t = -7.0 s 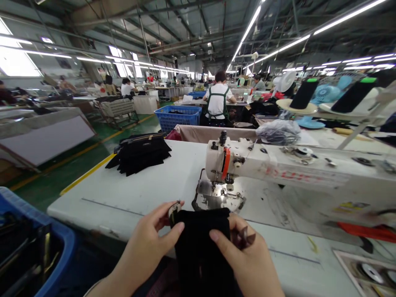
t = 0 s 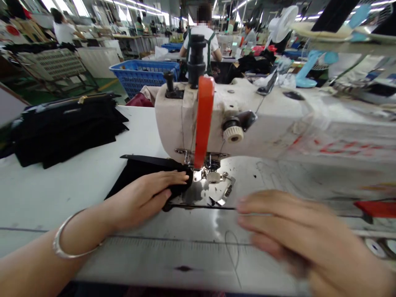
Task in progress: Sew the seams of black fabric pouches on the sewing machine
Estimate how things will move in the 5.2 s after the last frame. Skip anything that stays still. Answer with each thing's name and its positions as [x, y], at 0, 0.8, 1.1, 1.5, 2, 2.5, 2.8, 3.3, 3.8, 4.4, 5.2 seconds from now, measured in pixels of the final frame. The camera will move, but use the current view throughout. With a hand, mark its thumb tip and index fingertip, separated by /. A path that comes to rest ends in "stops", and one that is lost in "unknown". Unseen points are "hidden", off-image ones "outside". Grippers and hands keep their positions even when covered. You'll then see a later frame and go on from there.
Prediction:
black zippered fabric pouch: [145, 177] [150, 183] [146, 183] [146, 183] [146, 182] [145, 181] [147, 181] [150, 180] [153, 174] stops
metal thread snips: hidden [212, 206] [206, 188] [205, 183] [233, 169] [235, 182] [232, 185] [209, 230] [209, 227] [222, 224] [212, 225]
metal swing-away seam guide: [223, 191] [223, 191] [223, 191] [223, 191] [223, 191] [215, 196] [208, 189] hidden hidden hidden hidden
left hand: [169, 194]/[188, 183] [170, 207]/[196, 185] [170, 207]/[195, 185] [171, 205]/[196, 183] [173, 205]/[196, 184] [171, 204]/[195, 183] [174, 204]/[195, 182] [186, 207]/[196, 194] [185, 201]/[191, 200] [186, 203]/[194, 210] [184, 206]/[194, 210]

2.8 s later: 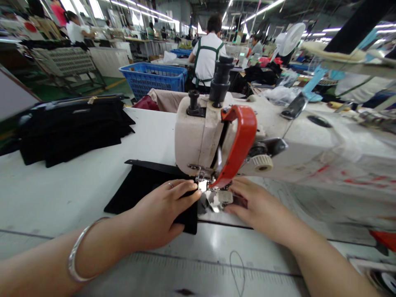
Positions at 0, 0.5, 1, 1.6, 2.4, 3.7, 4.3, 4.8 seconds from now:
black zippered fabric pouch: [152, 190] [155, 189] [158, 183] [161, 184] [161, 184] [157, 157] [155, 194] [152, 242]
metal thread snips: [239, 200] [214, 249] [215, 246] [229, 244] [218, 244] [212, 217] [212, 219] [206, 232]
left hand: [178, 216]/[201, 194] [190, 221]/[201, 207] [190, 215]/[196, 213] [191, 217]/[199, 225] [190, 222]/[199, 225] [190, 181]/[195, 185] unknown
right hand: [228, 207]/[217, 196] [215, 237]/[198, 234] [210, 235]/[196, 229] [230, 233]/[211, 237] [219, 234]/[201, 227] [210, 208]/[198, 196] [212, 210]/[200, 200] [212, 225]/[192, 206]

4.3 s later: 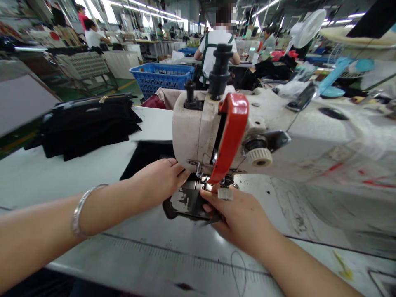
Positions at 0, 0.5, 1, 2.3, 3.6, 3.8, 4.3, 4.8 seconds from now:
black zippered fabric pouch: [157, 189] [153, 234] [160, 231] [163, 228] [165, 228] [165, 224] [167, 205] [170, 192]
metal thread snips: [213, 217] [207, 229] [208, 229] outside outside outside hidden hidden
right hand: [214, 208]/[202, 197] [214, 223]/[194, 202] [219, 226]/[197, 207] outside outside outside [195, 291]/[183, 293] [201, 252]/[190, 249]

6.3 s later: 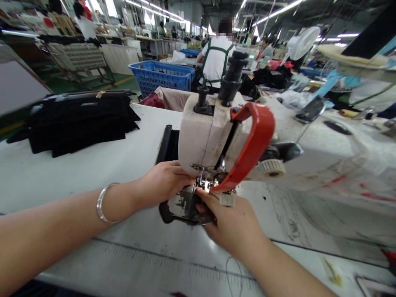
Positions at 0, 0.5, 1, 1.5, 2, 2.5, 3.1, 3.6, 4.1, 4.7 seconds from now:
black zippered fabric pouch: [170, 148] [149, 231] [150, 203] [150, 209] [154, 191] [155, 172] [161, 162] [157, 171] stops
metal thread snips: [206, 218] [210, 234] [213, 235] [209, 239] [210, 224] [224, 219] [217, 219] [211, 220] [211, 218] [209, 224]
left hand: [192, 182]/[198, 185] [182, 204]/[197, 200] [186, 226]/[197, 208] [193, 249]/[202, 233] [193, 224]/[203, 213] [197, 204]/[201, 194] [185, 191]/[191, 189] [196, 199]/[196, 198] [195, 200]/[195, 200] [194, 198]/[196, 203]
right hand: [207, 206]/[199, 193] [216, 221]/[200, 214] [221, 227]/[197, 214] [221, 231]/[195, 215] [215, 217]/[198, 200] [223, 211]/[209, 204] [221, 199]/[221, 198] [216, 209]/[202, 203] [212, 205]/[202, 201] [221, 213]/[200, 207]

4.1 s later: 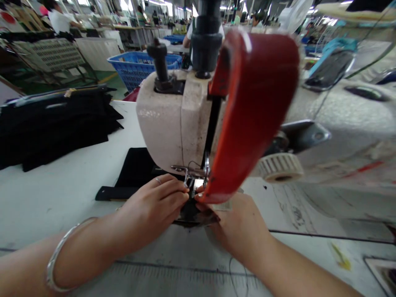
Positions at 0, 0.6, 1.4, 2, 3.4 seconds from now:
black zippered fabric pouch: [141, 173] [140, 173] [143, 168] [142, 167] [145, 162]
metal thread snips: [209, 219] [207, 226] [210, 211] [207, 212] [207, 200]
left hand: [187, 203]/[190, 201] [186, 201]/[191, 204] [189, 192]/[190, 196] [184, 191]/[188, 195] [184, 181]/[188, 190]
right hand: [209, 204]/[198, 200] [219, 212]/[196, 208] [206, 199]/[196, 196] [204, 198]/[197, 198] [207, 193]/[197, 189]

